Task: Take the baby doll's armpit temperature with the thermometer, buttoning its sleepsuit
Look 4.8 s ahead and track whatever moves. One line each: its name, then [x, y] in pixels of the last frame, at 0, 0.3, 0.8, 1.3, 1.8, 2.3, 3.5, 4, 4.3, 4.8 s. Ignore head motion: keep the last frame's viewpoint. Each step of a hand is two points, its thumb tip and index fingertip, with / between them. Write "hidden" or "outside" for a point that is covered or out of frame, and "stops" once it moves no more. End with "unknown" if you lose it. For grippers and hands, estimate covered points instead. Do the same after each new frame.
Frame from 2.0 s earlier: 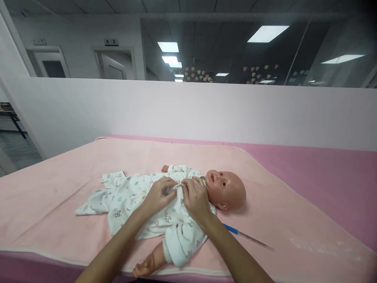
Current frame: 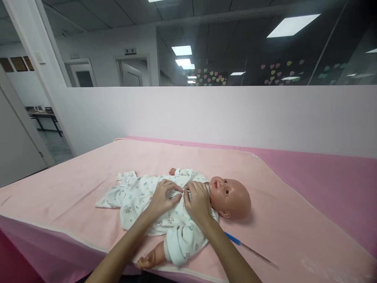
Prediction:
white patterned baby sleepsuit: [163, 207] [164, 208] [163, 208] [163, 207] [163, 207] [162, 207] [156, 206] [153, 200] [155, 196] [158, 198]
left hand: [180, 194]/[183, 193] [174, 200]/[178, 193] [154, 198]/[160, 193] [161, 200]/[166, 196] [165, 201]/[167, 198] [164, 201]/[167, 198] [159, 206]/[166, 195] [165, 205]/[168, 196] [164, 202]/[168, 198] [163, 205]/[167, 202]
right hand: [188, 191]/[186, 194] [188, 190]/[186, 192] [168, 200]/[168, 195] [171, 198]/[172, 201] [172, 195]/[172, 199] [172, 196]/[172, 198] stops

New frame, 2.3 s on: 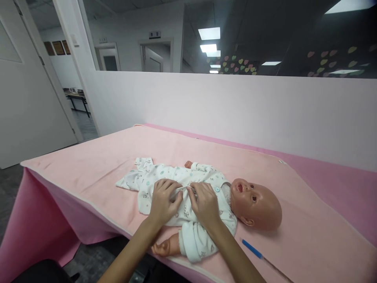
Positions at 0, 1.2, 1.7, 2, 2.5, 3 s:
white patterned baby sleepsuit: [178, 198] [172, 195] [170, 189] [172, 185] [175, 188] [179, 195]

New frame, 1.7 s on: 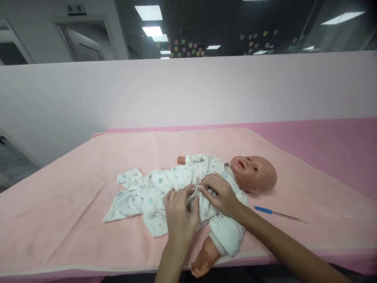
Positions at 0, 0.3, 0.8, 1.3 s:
white patterned baby sleepsuit: [180, 197] [181, 190] [185, 192] [193, 198]
left hand: [196, 197]/[196, 188] [195, 196]/[196, 189] [194, 198]/[197, 193] [194, 199]/[198, 195]

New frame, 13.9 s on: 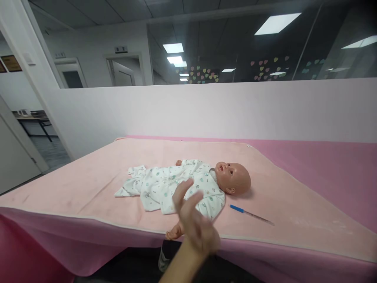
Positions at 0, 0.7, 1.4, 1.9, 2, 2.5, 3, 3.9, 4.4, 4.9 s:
thermometer with blue cap: [251, 214] [252, 214] [252, 208] [259, 171] [333, 121] [238, 169] [239, 189] [240, 209] stops
left hand: [203, 192]/[200, 181] [204, 173]/[208, 172] [204, 175]/[207, 173] [204, 175]/[207, 173] [204, 175]/[207, 173] [201, 176]/[204, 175] [202, 175]/[204, 173] [199, 170]/[201, 171] [200, 167]/[202, 168] [194, 165]/[197, 165]
right hand: [224, 208]/[219, 205] [267, 219]/[262, 219] [253, 198]/[254, 210] [258, 167]/[254, 177] [280, 127]/[261, 142] [239, 159]/[235, 170] unknown

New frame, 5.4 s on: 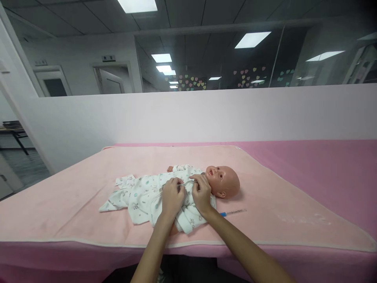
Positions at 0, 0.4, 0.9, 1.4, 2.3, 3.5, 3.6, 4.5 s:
left hand: [181, 186]/[184, 186] [181, 184]/[184, 183] [180, 184]/[183, 184] [180, 182]/[182, 183] [173, 191]/[176, 191] [170, 192]/[169, 188] [173, 192]/[171, 188] [170, 190]/[171, 189]
right hand: [198, 184]/[189, 180] [188, 186]/[183, 182] [186, 185]/[183, 184] [185, 184]/[183, 183] [187, 185]/[186, 187] stops

